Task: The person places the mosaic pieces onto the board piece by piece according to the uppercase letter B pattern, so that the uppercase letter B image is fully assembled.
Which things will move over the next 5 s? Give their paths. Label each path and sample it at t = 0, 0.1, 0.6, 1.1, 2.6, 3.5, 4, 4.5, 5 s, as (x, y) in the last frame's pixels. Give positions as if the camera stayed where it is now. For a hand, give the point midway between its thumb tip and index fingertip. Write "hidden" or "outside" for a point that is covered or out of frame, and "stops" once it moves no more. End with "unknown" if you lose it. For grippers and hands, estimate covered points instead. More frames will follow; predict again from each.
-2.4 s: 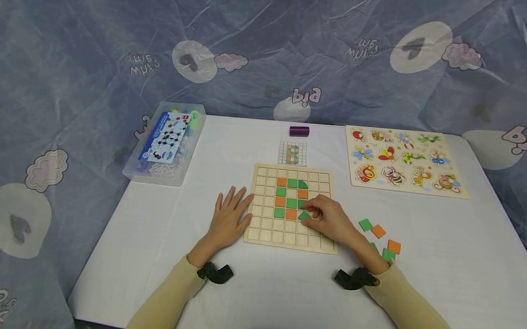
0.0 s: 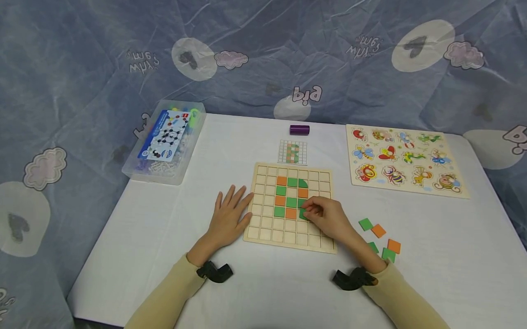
orange square tile: (379, 230) (379, 230) (379, 230) (379, 230) (379, 230) (379, 230) (381, 226) (375, 216) (331, 215)
right hand: (308, 212) (307, 212) (306, 213) (320, 216) (384, 226) (385, 230) (388, 227) (380, 218) (336, 216)

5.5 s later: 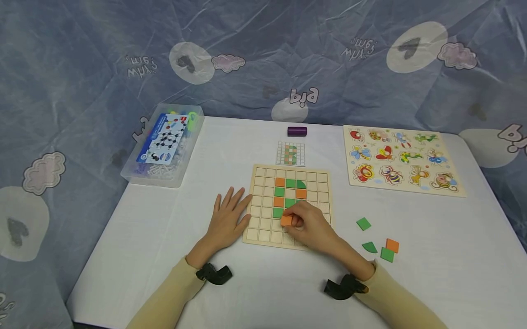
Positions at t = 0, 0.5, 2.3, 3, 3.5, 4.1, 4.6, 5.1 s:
right hand: (290, 223) (283, 226) (355, 221) (385, 219) stops

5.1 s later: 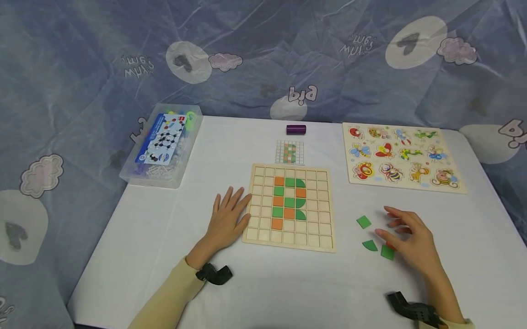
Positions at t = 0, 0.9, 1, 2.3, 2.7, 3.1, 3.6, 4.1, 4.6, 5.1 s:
green square tile: (363, 222) (363, 222) (363, 222) (364, 220) (367, 220) (354, 217) (299, 225) (277, 236) stops
right hand: (386, 220) (375, 223) (374, 224) (374, 222) (377, 222) (363, 221) (308, 229) (284, 238) (282, 239) (295, 236)

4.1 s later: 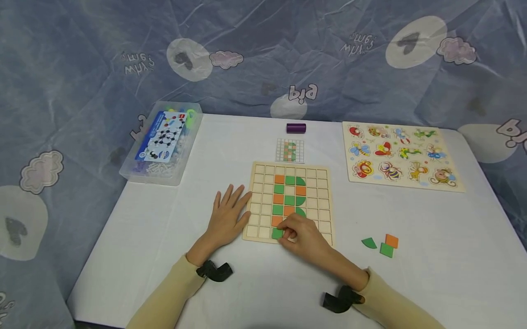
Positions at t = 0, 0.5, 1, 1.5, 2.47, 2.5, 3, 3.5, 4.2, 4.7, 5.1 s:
right hand: (284, 236) (282, 237) (295, 233) (351, 227) (412, 231) (412, 230) (409, 233) (407, 234) (406, 236) (403, 239) (402, 241)

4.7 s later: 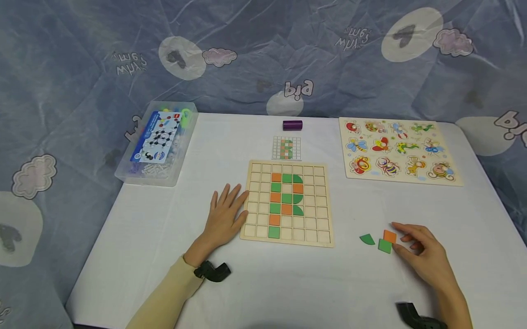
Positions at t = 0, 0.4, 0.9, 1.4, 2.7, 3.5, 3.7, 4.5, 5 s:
orange square tile: (390, 237) (389, 235) (392, 234) (388, 227) (287, 234) stops
right hand: (401, 235) (400, 237) (402, 236) (397, 231) (293, 235) (309, 228) (326, 227) (382, 231) (377, 234)

